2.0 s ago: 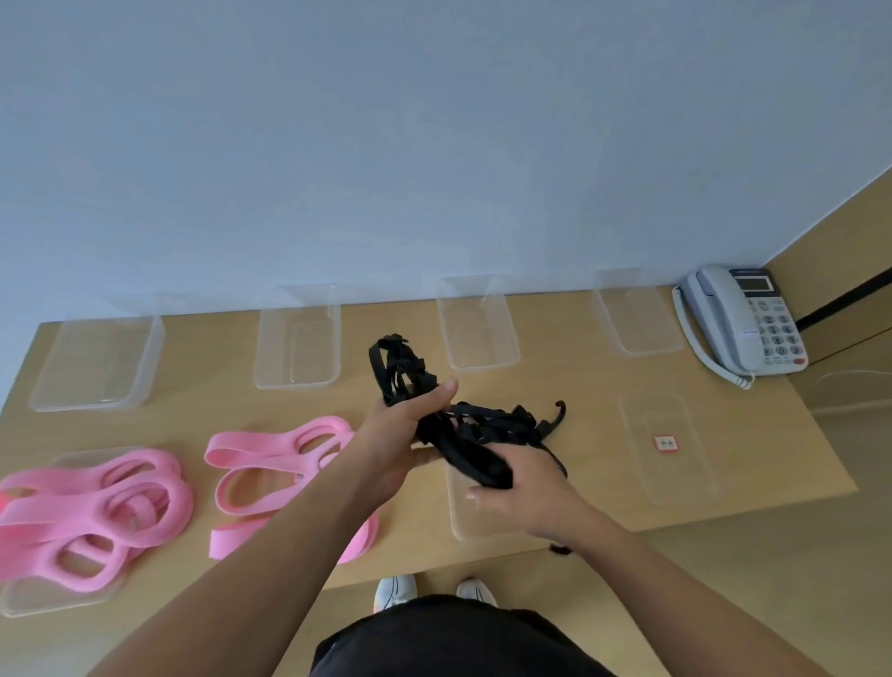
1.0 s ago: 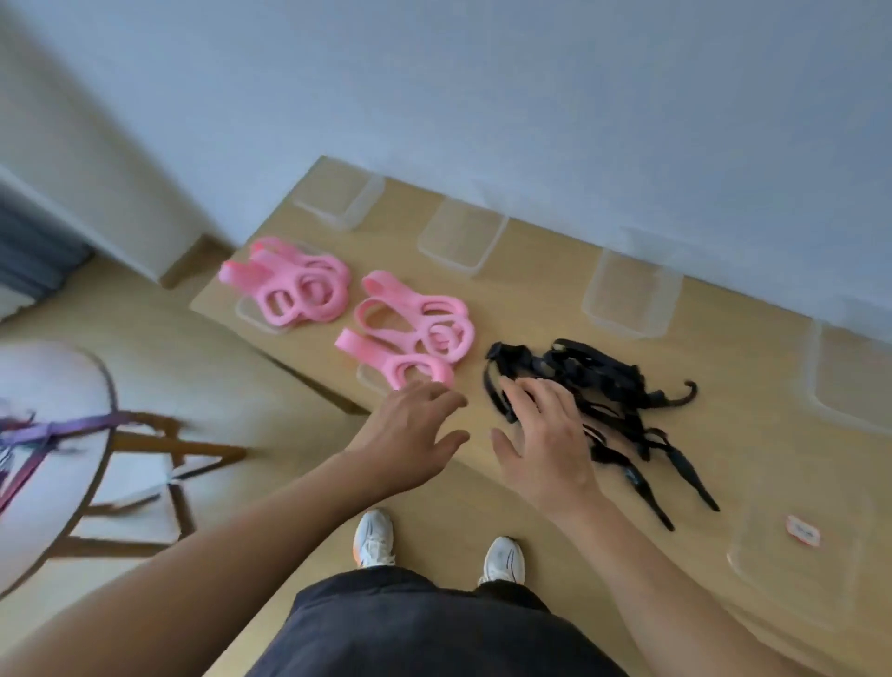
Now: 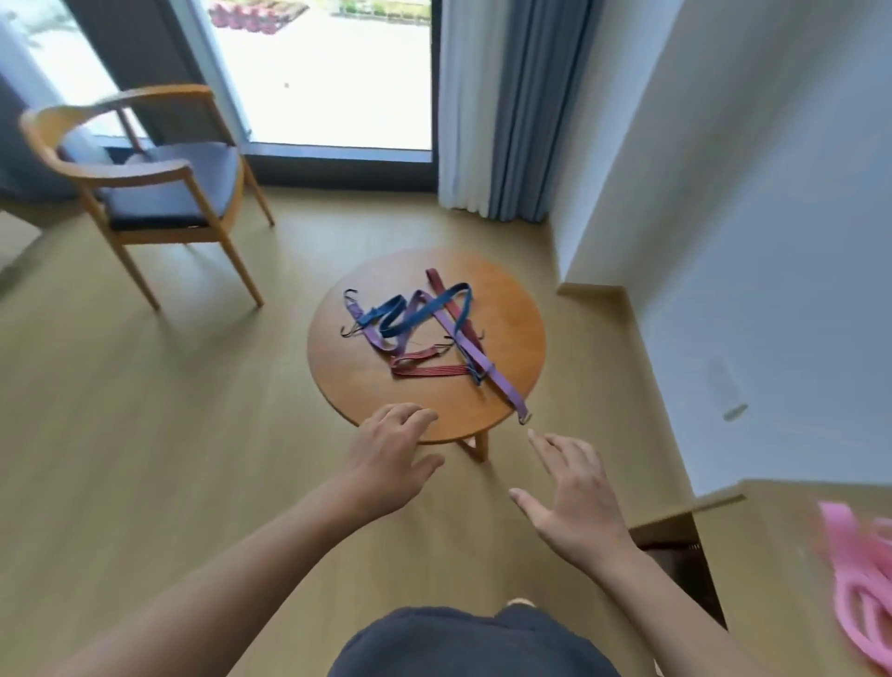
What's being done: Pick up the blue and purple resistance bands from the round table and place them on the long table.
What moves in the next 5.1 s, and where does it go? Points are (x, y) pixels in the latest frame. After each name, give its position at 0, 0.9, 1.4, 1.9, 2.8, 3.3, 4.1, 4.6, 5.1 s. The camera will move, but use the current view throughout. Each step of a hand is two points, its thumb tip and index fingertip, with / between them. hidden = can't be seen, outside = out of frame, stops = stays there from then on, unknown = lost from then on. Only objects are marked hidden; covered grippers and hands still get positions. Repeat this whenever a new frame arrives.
blue striped resistance band: (422, 313) (422, 313) (433, 301) (430, 258) (395, 224) (375, 237) (380, 265) (417, 234) (380, 204)
purple striped resistance band: (439, 315) (439, 315) (439, 315) (439, 315) (439, 315) (439, 315) (483, 367) (480, 268) (437, 242)
left hand: (445, 449)/(436, 406) (421, 344)/(407, 336) (414, 319)/(402, 309) (407, 256)/(396, 263) (408, 172)/(408, 175) (381, 159)/(389, 163) (403, 222)/(403, 228) (445, 174)/(442, 196) (402, 137)/(400, 143)
right hand: (512, 490)/(532, 431) (461, 376)/(469, 366) (478, 344)/(473, 332) (445, 274)/(457, 253) (397, 230)/(404, 200) (401, 266)/(408, 272) (477, 332)/(486, 333) (439, 182)/(443, 191) (443, 228)/(437, 226)

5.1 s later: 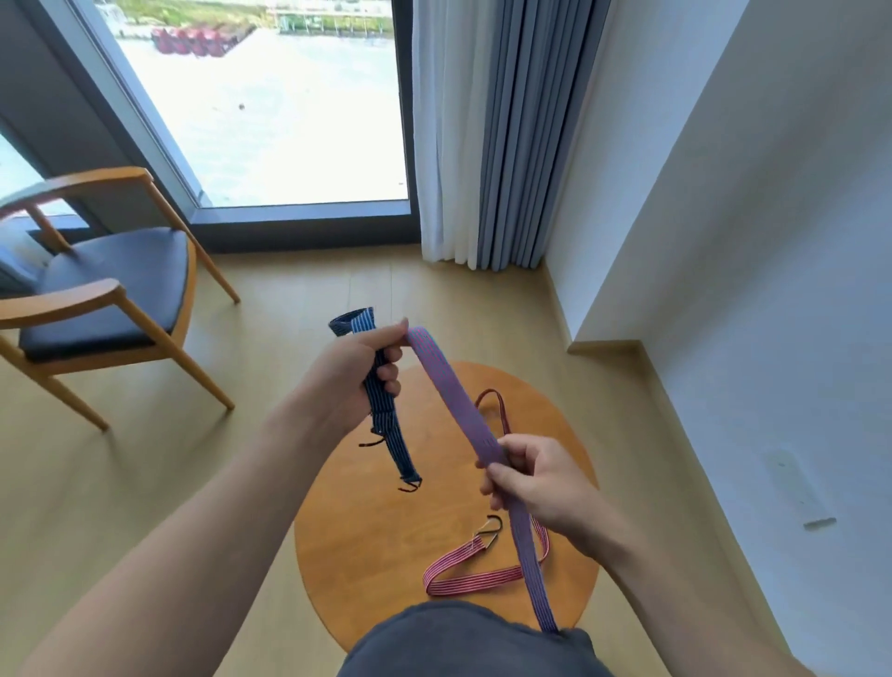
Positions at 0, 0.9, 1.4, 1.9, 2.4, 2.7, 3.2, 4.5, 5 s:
blue striped resistance band: (381, 398) (359, 374) (409, 437) (655, 675) outside outside hidden hidden hidden
purple striped resistance band: (453, 391) (450, 363) (508, 348) (696, 465) outside outside hidden hidden hidden
left hand: (410, 326)/(410, 342) (378, 310)/(384, 315) (463, 391)/(469, 414) (889, 627)/(831, 632) outside unknown
right hand: (490, 467)/(481, 470) (480, 495)/(472, 497) (464, 434)/(479, 420) outside outside unknown

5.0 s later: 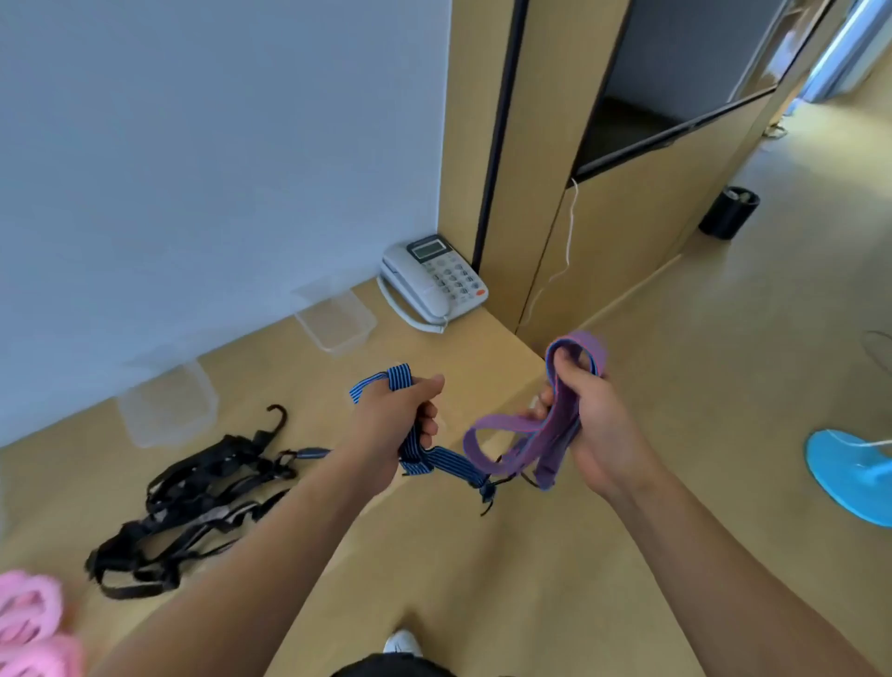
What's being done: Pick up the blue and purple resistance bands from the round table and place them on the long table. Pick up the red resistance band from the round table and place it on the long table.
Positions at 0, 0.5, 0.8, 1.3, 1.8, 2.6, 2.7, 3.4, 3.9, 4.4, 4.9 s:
blue striped resistance band: (415, 444) (393, 335) (413, 303) (440, 307) (417, 311) (417, 354) (418, 358) (386, 390) (397, 392) (415, 397) hidden
purple striped resistance band: (560, 412) (485, 268) (473, 241) (485, 253) (500, 247) (467, 291) (469, 290) (415, 348) (411, 357) (415, 369) hidden
left hand: (442, 382)/(435, 393) (364, 319)/(377, 325) (431, 313)/(424, 305) (449, 330)/(438, 337) (419, 341)/(413, 350) (421, 382)/(412, 377) (416, 387)/(406, 383) (407, 424)/(359, 389) (394, 424)/(361, 406) (295, 526)/(236, 511) outside
right hand: (554, 351)/(556, 372) (450, 223)/(460, 230) (436, 201)/(460, 216) (453, 210)/(469, 229) (466, 196)/(483, 217) (440, 257)/(450, 263) (445, 252)/(452, 258) (382, 387)/(369, 358) (393, 384)/(379, 369) (294, 474)/(274, 446) outside

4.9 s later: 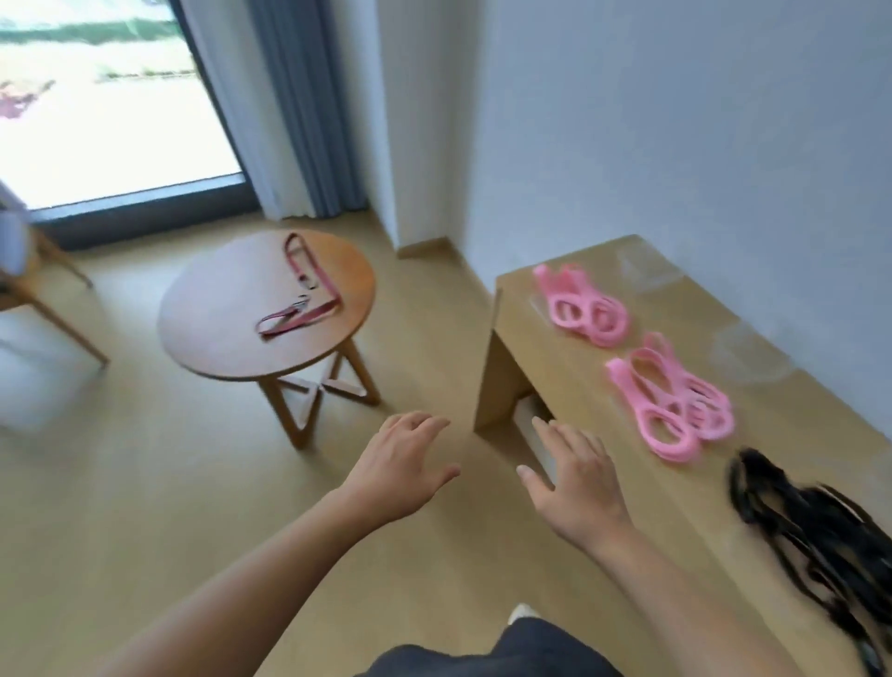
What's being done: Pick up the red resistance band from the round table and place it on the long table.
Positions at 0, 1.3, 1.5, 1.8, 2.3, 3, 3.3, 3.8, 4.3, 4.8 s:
red striped resistance band: (332, 304) (332, 304) (332, 304) (322, 318) (263, 208) (274, 158) (260, 178) (285, 192) (334, 237) (455, 295)
left hand: (459, 461)/(446, 412) (244, 317)/(230, 317) (245, 313)/(236, 316) (244, 311)/(239, 316) (247, 200)/(248, 202) (241, 69)/(253, 90) (202, 54)/(218, 77) (255, 156)/(262, 167) (254, 177)/(252, 176) (354, 181)/(357, 206)
right hand: (520, 469)/(538, 421) (304, 307)/(310, 294) (303, 312)/(304, 293) (292, 317)/(298, 318) (236, 160)/(238, 174) (247, 148)/(243, 127) (252, 159)/(247, 163) (264, 119)/(265, 136) (268, 201)/(277, 206) (307, 264)/(357, 258)

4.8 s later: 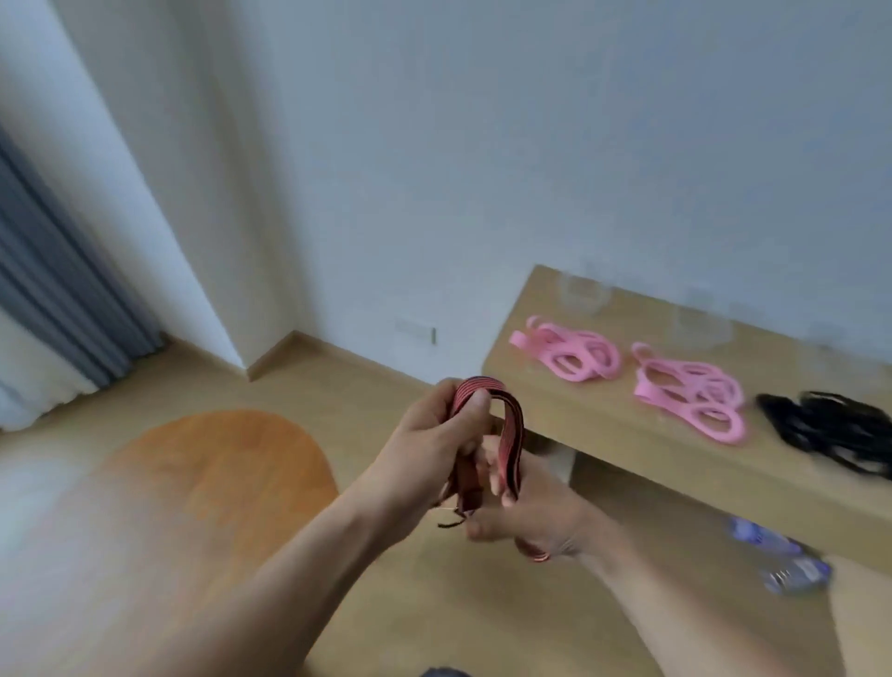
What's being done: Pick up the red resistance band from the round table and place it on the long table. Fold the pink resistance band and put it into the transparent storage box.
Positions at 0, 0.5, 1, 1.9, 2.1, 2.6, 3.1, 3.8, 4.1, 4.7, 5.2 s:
red striped resistance band: (507, 419) (759, 544) outside outside outside outside outside hidden hidden hidden hidden
pink figure-eight resistance band: (571, 348) (571, 348) (571, 348) (571, 348) (571, 348) (571, 348) (571, 348) (604, 328) (648, 275) (678, 209) (671, 135)
left hand: (491, 393)/(483, 416) outside outside outside outside outside (664, 418)/(644, 396) (627, 324)/(620, 329) (654, 244)/(664, 245) (685, 179)/(687, 191) (691, 74)/(689, 104)
right hand: (453, 530)/(455, 464) (860, 582)/outside outside outside outside outside (872, 455)/(828, 423) (671, 350)/(662, 334) (681, 264)/(673, 251) (743, 131)/(739, 115) (720, 72)/(716, 68)

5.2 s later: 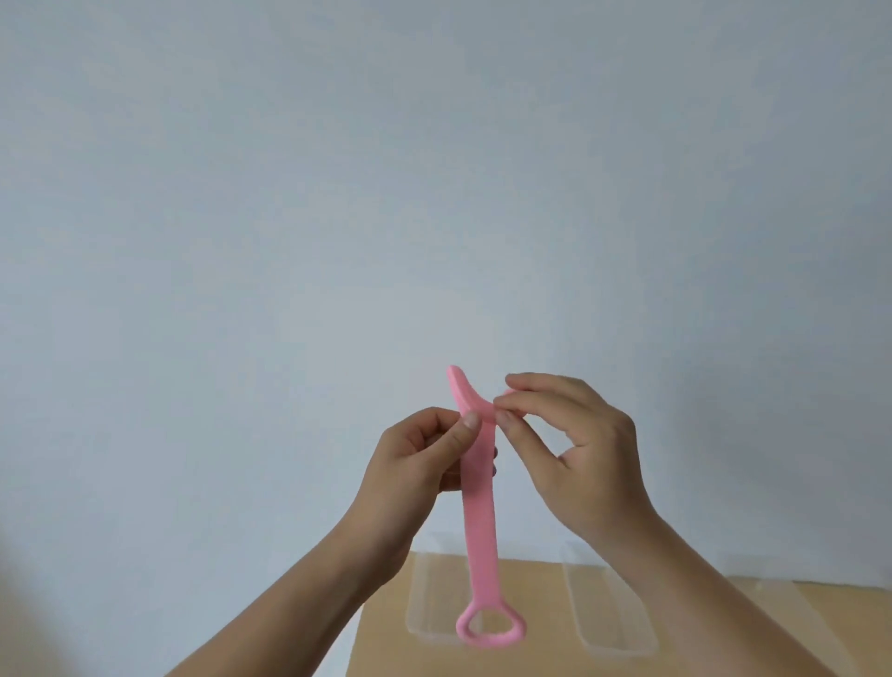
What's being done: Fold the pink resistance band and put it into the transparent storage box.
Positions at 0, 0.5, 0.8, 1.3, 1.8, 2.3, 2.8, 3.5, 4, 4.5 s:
pink figure-eight resistance band: (478, 482) (398, 479) (433, 486) (476, 528) (476, 510) (475, 526) (476, 547) (476, 533) (485, 534) (490, 533)
left hand: (472, 414)/(486, 439) (406, 404)/(431, 420) (430, 414)/(455, 415) (467, 445)/(498, 474) (485, 456)/(490, 466) (497, 484)/(515, 493) (486, 478)/(519, 491) (481, 473)/(505, 510) (498, 484)/(518, 501) (496, 491)/(517, 490)
right hand: (511, 408)/(504, 398) (439, 412)/(435, 390) (448, 404)/(437, 395) (492, 449)/(483, 462) (503, 449)/(478, 436) (521, 457)/(501, 436) (511, 474)/(497, 472) (513, 468)/(500, 465) (507, 486)/(490, 462) (523, 480)/(500, 480)

